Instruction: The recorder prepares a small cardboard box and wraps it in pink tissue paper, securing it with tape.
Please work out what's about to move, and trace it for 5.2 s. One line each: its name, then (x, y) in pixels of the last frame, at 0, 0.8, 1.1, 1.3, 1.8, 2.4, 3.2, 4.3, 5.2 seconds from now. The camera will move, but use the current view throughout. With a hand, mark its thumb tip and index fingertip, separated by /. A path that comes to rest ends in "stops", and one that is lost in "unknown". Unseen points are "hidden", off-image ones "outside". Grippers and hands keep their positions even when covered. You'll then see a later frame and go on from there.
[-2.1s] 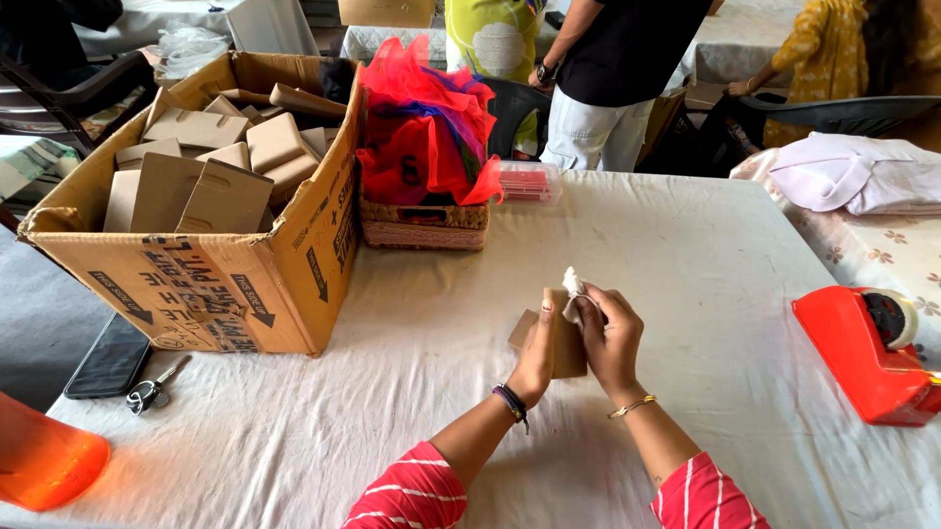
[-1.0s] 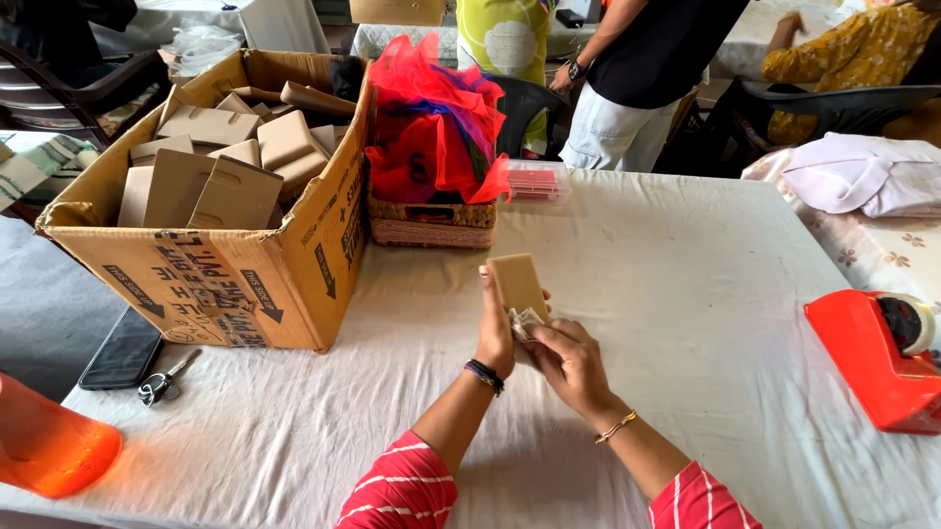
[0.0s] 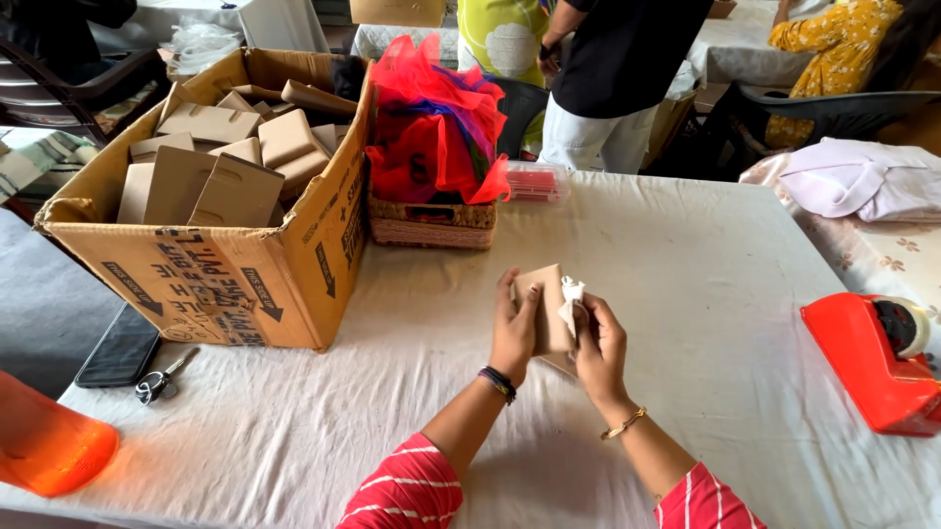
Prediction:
small brown cardboard box: (543, 309) (581, 303) (560, 307) (553, 289) (556, 293) (553, 293) (535, 274) (567, 308) (577, 303)
small white cloth rag: (570, 300) (565, 303) (577, 294) (540, 316) (572, 302) (560, 295) (558, 303) (596, 295) (567, 297)
left hand: (532, 287)/(522, 270) (555, 308)/(590, 322) (544, 297)/(563, 281) (528, 283)/(563, 287) (546, 290)/(548, 264) (544, 292)/(552, 273) (530, 283)/(525, 265) (564, 307)/(556, 289) (553, 305)/(572, 305)
right hand: (576, 311)/(566, 300) (574, 319)/(571, 303) (592, 301)/(588, 294) (544, 335)/(542, 324) (582, 307)/(578, 299) (570, 312)/(562, 300) (559, 315)/(547, 314) (601, 291)/(584, 291) (576, 311)/(570, 284)

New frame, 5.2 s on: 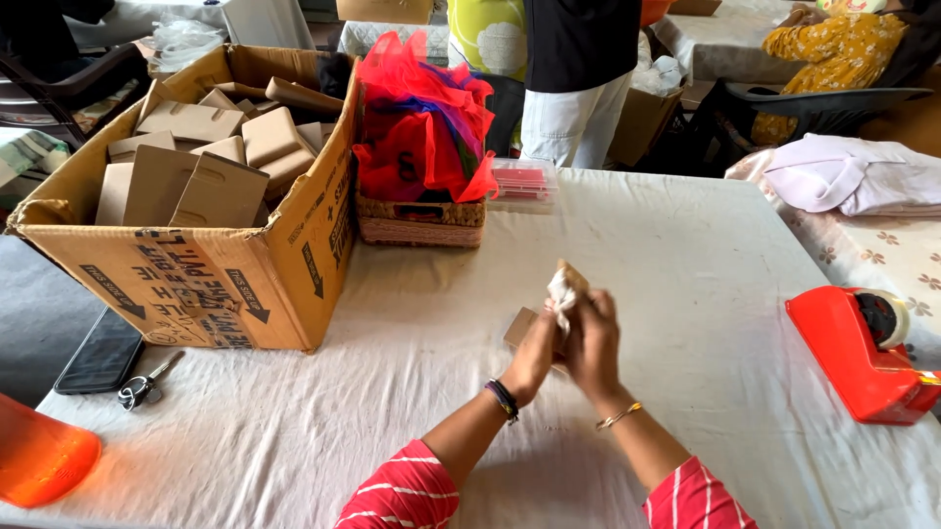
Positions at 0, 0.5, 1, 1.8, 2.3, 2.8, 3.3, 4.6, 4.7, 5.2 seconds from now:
small brown cardboard box: (570, 301) (543, 282) (544, 285) (552, 283) (558, 299) (532, 283) (557, 306) (567, 327) (537, 297) (547, 306)
small white cloth rag: (560, 295) (541, 304) (534, 307) (544, 308) (559, 296) (552, 302) (587, 291) (580, 282) (554, 297) (564, 290)
left hand: (546, 303)/(565, 303) (511, 282)/(547, 313) (511, 283)/(553, 290) (520, 288)/(560, 299) (548, 303)/(558, 281) (528, 285)/(530, 277) (552, 303)/(554, 289) (556, 305)/(583, 305) (525, 286)/(558, 298) (527, 292)/(557, 298)
right hand: (570, 309)/(563, 283) (536, 328)/(534, 303) (541, 332)/(536, 301) (548, 331)/(540, 301) (580, 318)/(570, 286) (565, 309)/(567, 307) (602, 294)/(600, 290) (593, 296)/(593, 285) (567, 311)/(564, 297) (575, 305)/(572, 294)

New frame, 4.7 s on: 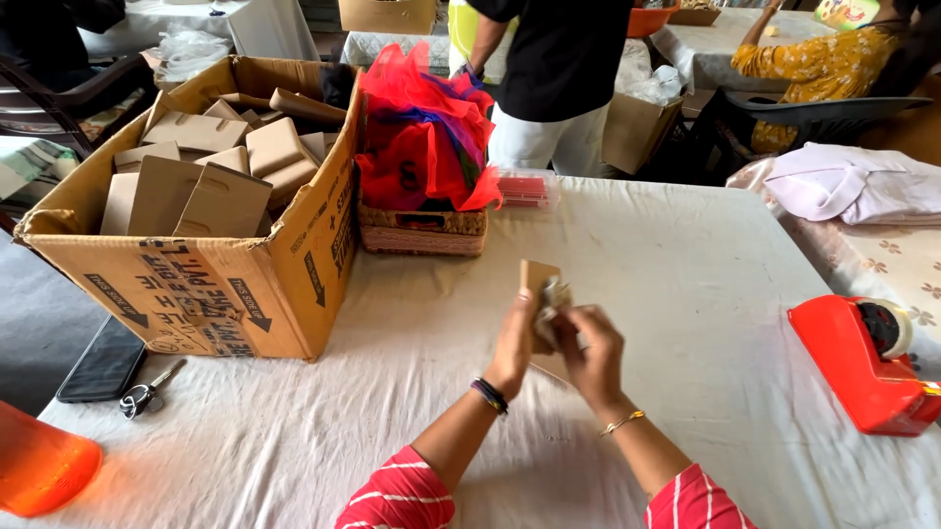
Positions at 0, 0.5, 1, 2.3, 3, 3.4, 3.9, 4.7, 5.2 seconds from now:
small brown cardboard box: (537, 303) (547, 312) (574, 336) (567, 335) (567, 342) (527, 290) (531, 297) (569, 335) (522, 300)
small white cloth rag: (553, 303) (563, 296) (582, 289) (573, 294) (566, 297) (527, 318) (524, 326) (598, 292) (523, 325)
left hand: (524, 293)/(557, 304) (526, 298)/(557, 304) (553, 317)/(580, 318) (543, 304)/(579, 305) (547, 307)/(580, 327) (491, 284)/(540, 296) (492, 285)/(547, 304) (573, 331)/(539, 298) (503, 284)/(542, 301)
right hand: (566, 317)/(563, 303) (574, 311)/(571, 300) (593, 300)/(591, 292) (586, 308)/(582, 289) (581, 314)/(576, 294) (537, 342)/(528, 330) (533, 346)/(522, 332) (607, 296)/(599, 295) (536, 341)/(532, 330)

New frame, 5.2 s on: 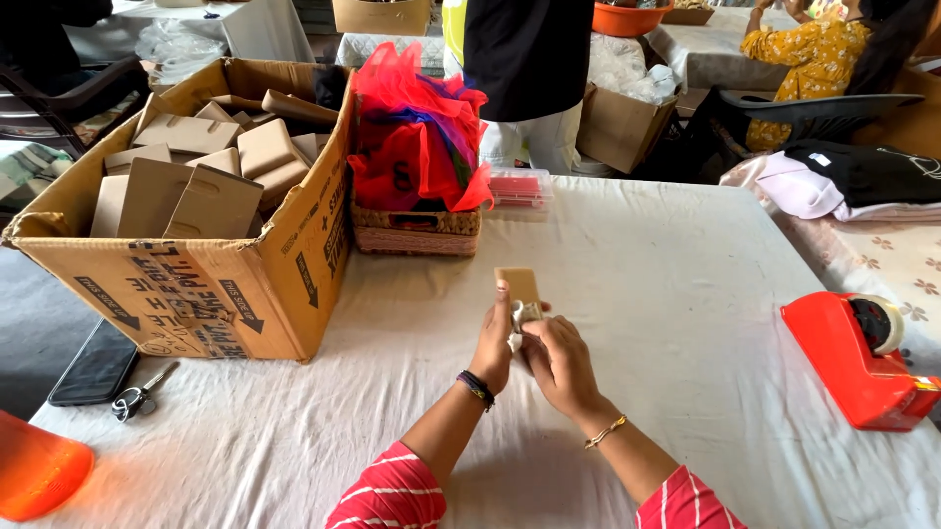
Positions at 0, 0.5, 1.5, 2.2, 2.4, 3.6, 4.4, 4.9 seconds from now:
small brown cardboard box: (518, 298) (528, 313) (451, 293) (444, 314) stops
small brown cardboard box: (517, 342) (517, 342) (526, 342) (534, 313) (519, 297) (539, 304) (512, 300) (539, 307)
small white cloth rag: (519, 323) (544, 312) (540, 325) (523, 317) (518, 315) (530, 315) (516, 324) (530, 314)
left hand: (499, 283)/(538, 299) (509, 290)/(545, 293) (459, 286)/(440, 269) (534, 299)/(531, 279) (498, 281)/(524, 274) (512, 291)/(550, 300) (485, 280)/(524, 275) (512, 291)/(548, 296)
right hand: (533, 339)/(528, 328) (559, 321)/(556, 311) (537, 335)/(545, 318) (541, 323)/(538, 306) (526, 341)/(522, 315) (546, 335)/(535, 318) (528, 345)/(520, 332) (543, 334)/(538, 321)

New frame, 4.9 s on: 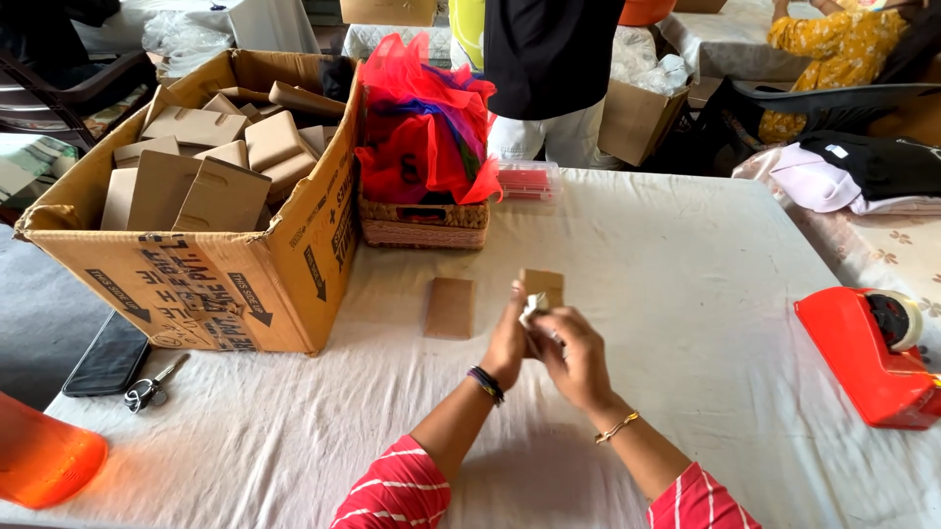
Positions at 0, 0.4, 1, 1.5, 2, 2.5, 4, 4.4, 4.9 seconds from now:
small brown cardboard box: (541, 301) (560, 347) (538, 322) (510, 293) (526, 299) (551, 343) (523, 294) (558, 332) (543, 323)
small white cloth rag: (532, 309) (570, 287) (552, 290) (516, 317) (524, 310) (556, 294) (521, 320) (574, 289) (558, 292)
left hand: (514, 285)/(551, 290) (547, 306)/(575, 318) (514, 288)/(555, 308) (485, 277)/(524, 286) (502, 285)/(538, 300) (530, 298)/(563, 309) (496, 277)/(540, 290) (534, 293)/(569, 308) (522, 285)/(560, 308)
right hand: (545, 328)/(540, 315) (572, 301)/(571, 288) (554, 315)/(550, 303) (525, 333)/(523, 321) (535, 326)/(532, 314) (566, 306)/(565, 293) (533, 335)/(528, 321) (573, 303)/(571, 291) (560, 313)/(555, 300)

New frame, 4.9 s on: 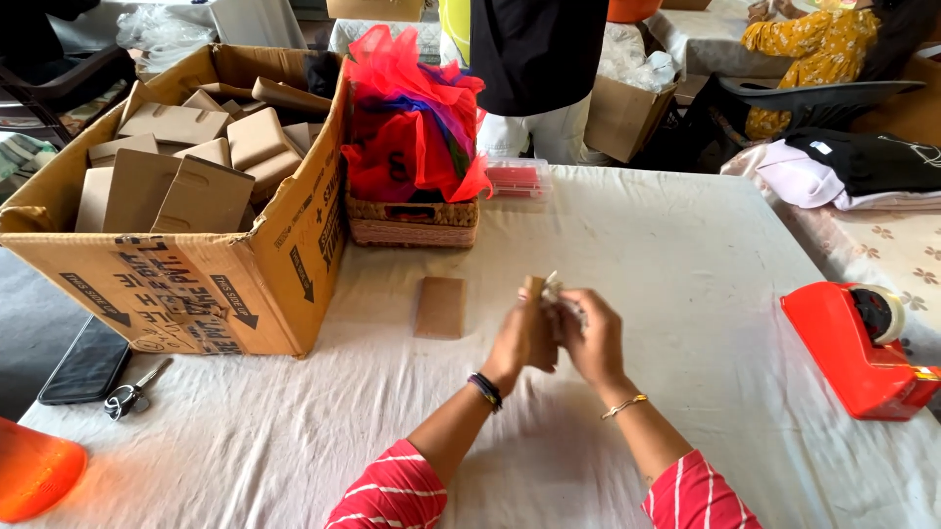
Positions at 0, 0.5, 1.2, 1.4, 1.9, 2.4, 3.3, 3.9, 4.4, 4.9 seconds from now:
small brown cardboard box: (540, 325) (508, 298) (514, 297) (555, 347) (515, 301) (525, 302) (551, 352) (522, 293) (536, 301) (554, 324)
small white cloth rag: (554, 294) (521, 320) (517, 327) (569, 293) (525, 316) (524, 322) (551, 299) (532, 318) (530, 318) (547, 306)
left hand: (518, 287)/(556, 310) (482, 277)/(526, 291) (486, 279)/(531, 292) (532, 297)/(565, 306) (479, 281)/(531, 293) (487, 283)/(544, 301) (530, 298)/(573, 319) (503, 282)/(525, 284) (500, 287)/(540, 293) (520, 296)/(561, 302)
right hand: (556, 314)/(551, 301) (530, 338)/(526, 322) (524, 347)/(520, 335) (566, 311)/(563, 298) (527, 335)/(527, 323) (536, 342)/(529, 327) (560, 321)/(553, 304) (535, 338)/(532, 320) (539, 340)/(532, 321) (543, 331)/(541, 315)

